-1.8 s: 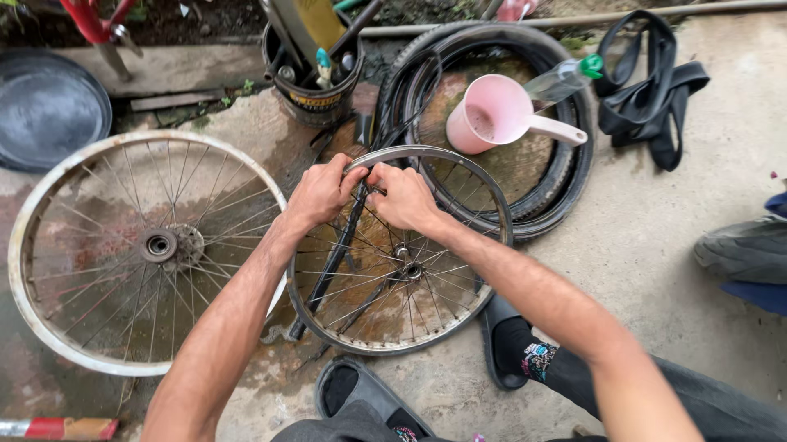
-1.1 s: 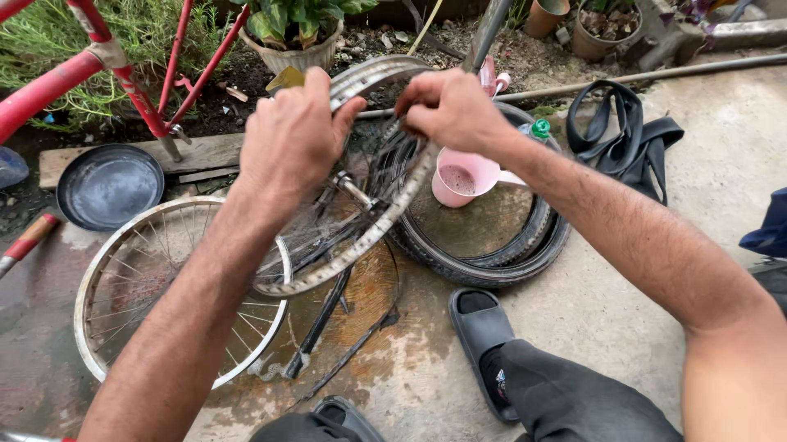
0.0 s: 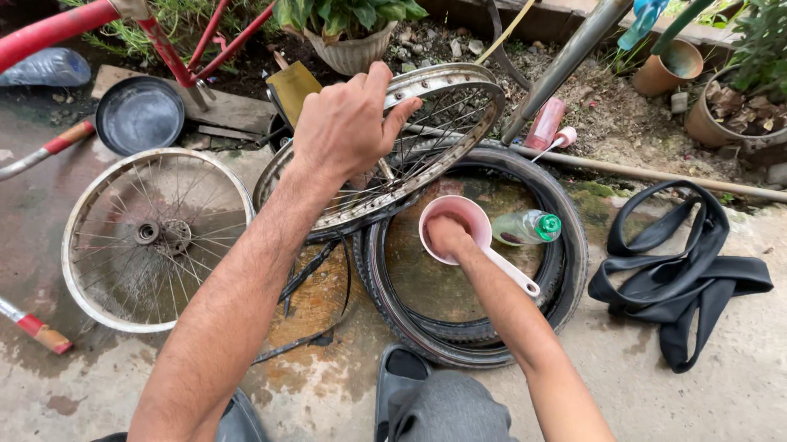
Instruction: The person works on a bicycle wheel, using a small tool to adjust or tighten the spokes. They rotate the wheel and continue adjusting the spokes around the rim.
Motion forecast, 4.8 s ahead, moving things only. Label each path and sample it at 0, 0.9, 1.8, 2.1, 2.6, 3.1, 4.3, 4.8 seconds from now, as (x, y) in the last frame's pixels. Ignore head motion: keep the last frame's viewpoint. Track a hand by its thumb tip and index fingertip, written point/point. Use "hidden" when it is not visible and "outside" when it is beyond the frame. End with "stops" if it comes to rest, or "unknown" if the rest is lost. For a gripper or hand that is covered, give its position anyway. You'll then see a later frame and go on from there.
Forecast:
silver spoked bicycle wheel with slim hub: (379, 155) (364, 163) (336, 166) (333, 162) (333, 152) (323, 151) (326, 159) (320, 157)
small dark scouring pad: hidden (371, 119) (332, 142) hidden hidden hidden hidden hidden
left hand: (416, 100)/(373, 93) (363, 89)/(343, 102) (307, 103)/(301, 122) (299, 99)/(293, 119) (279, 98)/(278, 122) (261, 106)/(264, 130) (255, 114)/(264, 135) (255, 114)/(262, 133)
right hand: (435, 239)/(435, 238) (374, 124)/(371, 105) (334, 148)/(333, 130) (326, 146)/(322, 130) (314, 140)/(308, 126) (307, 144)/(302, 130) (296, 154)/(291, 142) (290, 153)/(289, 138)

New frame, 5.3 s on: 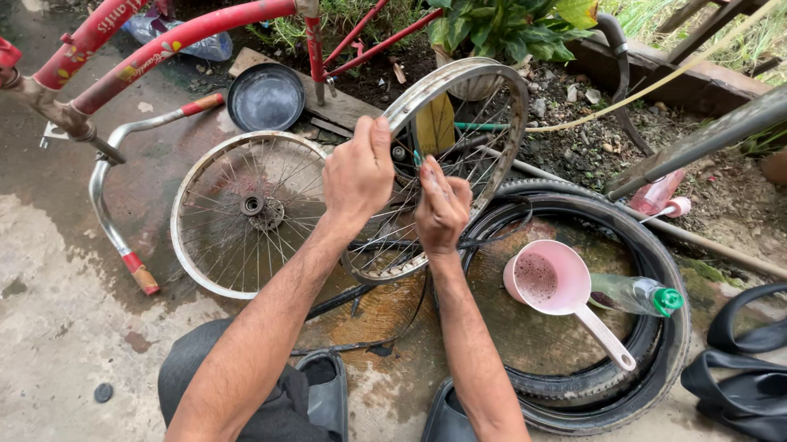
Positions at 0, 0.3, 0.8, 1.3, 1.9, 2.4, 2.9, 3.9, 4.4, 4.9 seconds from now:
small dark scouring pad: hidden hidden hidden hidden (402, 166) (403, 160) (417, 181) (423, 182) (419, 181) (434, 214)
left hand: (382, 120)/(381, 141) (385, 121)/(379, 138) (381, 124)/(378, 140) (376, 128)/(374, 146) (370, 134)/(371, 155) (378, 143)/(377, 164) (376, 145)/(375, 166) (367, 139)/(368, 159) (363, 136)/(364, 157) (412, 167)/(368, 157)
right hand: (422, 171)/(420, 160) (399, 163)/(401, 149) (395, 163)/(398, 149) (397, 163)/(395, 151) (405, 160)/(402, 151) (413, 168)/(410, 153) (421, 183)/(415, 169) (430, 191)/(425, 181) (424, 193)/(420, 183) (443, 218)/(434, 178)

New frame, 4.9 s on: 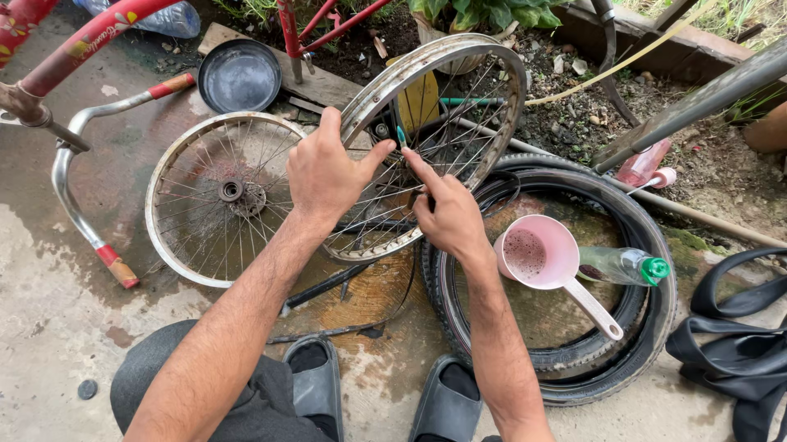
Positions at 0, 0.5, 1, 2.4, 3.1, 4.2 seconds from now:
small dark scouring pad: (417, 195) (391, 187) (399, 157) (413, 160) (402, 147) (389, 144)
left hand: (392, 145)/(345, 136) (379, 135)/(347, 143) (384, 129)/(361, 144) (382, 136)/(368, 154) (382, 131)/(361, 148) (376, 126)/(352, 140)
right hand: (426, 198)/(415, 158) (394, 188)/(388, 144) (395, 150)/(401, 148) (412, 154)/(425, 174) (397, 148)/(407, 169) (392, 149)/(403, 160)

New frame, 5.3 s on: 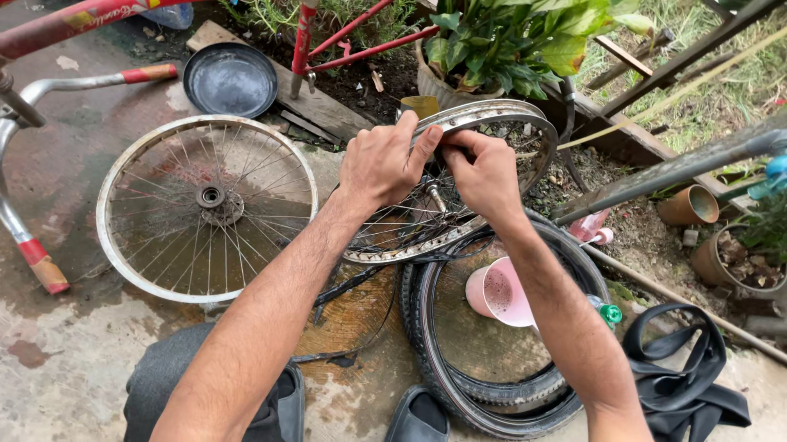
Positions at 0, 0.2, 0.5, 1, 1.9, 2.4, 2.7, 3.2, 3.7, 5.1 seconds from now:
silver spoked bicycle wheel with slim hub: (443, 183) (445, 185) (449, 185) (457, 186) (462, 186) (468, 184) (471, 188) (463, 183) stops
small dark scouring pad: (448, 150) (448, 150) (438, 158) (435, 160) (432, 156) (430, 157) (436, 164) (436, 168) (431, 156) (442, 198)
right hand: (444, 149)/(438, 139) (444, 153)/(434, 143) (438, 156)/(427, 156) (439, 162)/(427, 158) (435, 158)/(423, 150) (433, 159)/(422, 160) (441, 162)/(428, 159) (444, 174)/(435, 164) (443, 169)/(431, 163) (444, 184)/(437, 190)

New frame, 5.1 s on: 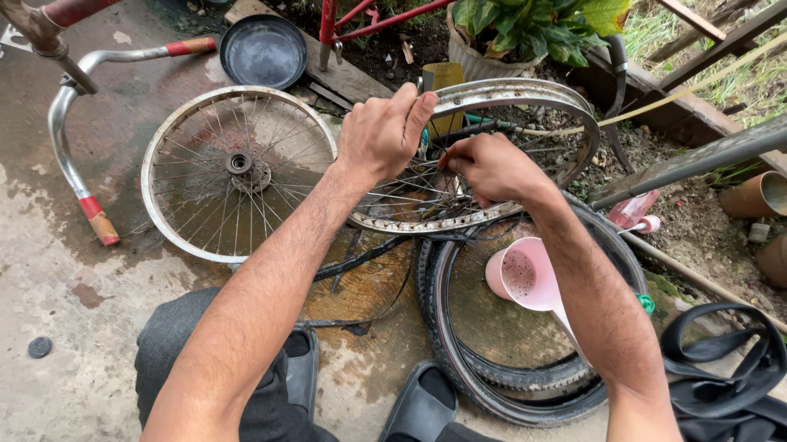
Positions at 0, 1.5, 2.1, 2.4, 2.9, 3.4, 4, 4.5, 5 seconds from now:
silver spoked bicycle wheel with slim hub: (469, 156) (472, 160) (491, 147) (494, 146) (492, 136) (482, 137) stops
small dark scouring pad: (445, 173) (453, 163) (539, 259) (538, 258) (537, 255) (487, 153) (499, 125) (496, 119) (485, 114)
left hand: (430, 103)/(406, 126) (449, 163)/(440, 139) (488, 167)/(487, 159) (500, 170)/(493, 162) (504, 167)/(493, 165) (497, 172)/(484, 166) (494, 171)/(484, 171) (492, 173)/(481, 173) (493, 176)/(482, 179)
right hand: (447, 158)/(441, 165) (460, 162)/(458, 150) (538, 257)/(533, 256) (513, 272)/(507, 265) (539, 252)/(535, 245) (492, 142)/(493, 141) (508, 123)/(505, 126) (500, 120)/(508, 124) (492, 117)/(501, 124)

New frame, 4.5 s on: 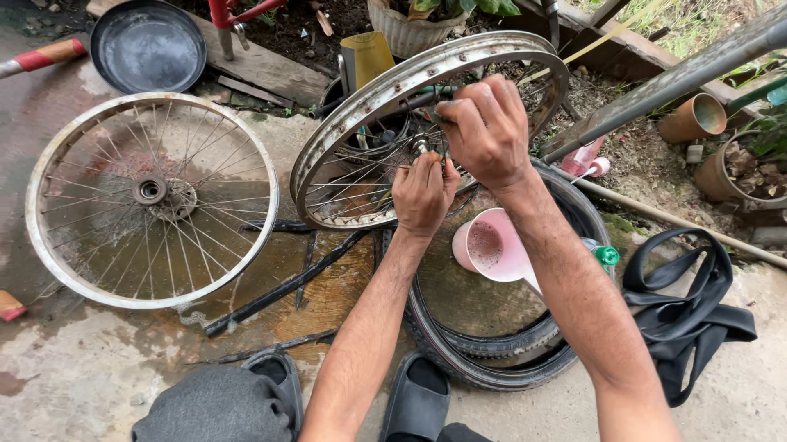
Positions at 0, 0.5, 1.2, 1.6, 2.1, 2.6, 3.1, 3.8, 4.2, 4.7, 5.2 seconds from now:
silver spoked bicycle wheel with slim hub: (429, 131) (426, 136) (427, 137) (424, 136) (423, 139) (427, 137) (432, 140) (398, 197) (365, 286) (319, 293) (300, 285)
small dark scouring pad: (441, 114) (430, 110) (445, 162) (437, 164) (433, 168) (419, 144) (401, 140) (415, 136) (380, 215) (346, 223) (337, 203)
left hand: (448, 164)/(437, 167) (449, 166)/(439, 172) (447, 167)/(435, 167) (441, 168)/(430, 170) (436, 169)/(425, 170) (442, 173)/(425, 173) (442, 180)/(425, 165) (412, 212)/(403, 211) (363, 266)/(357, 265) (329, 258)/(325, 263) (313, 224)/(312, 220)
right hand: (446, 114)/(455, 117) (437, 112)/(447, 119) (442, 150)/(448, 148) (434, 156)/(442, 153) (439, 159)/(442, 162) (426, 140)/(426, 139) (408, 142)/(410, 139) (411, 134)/(423, 129) (380, 221)/(383, 210) (345, 229)/(343, 220) (331, 205)/(334, 201)

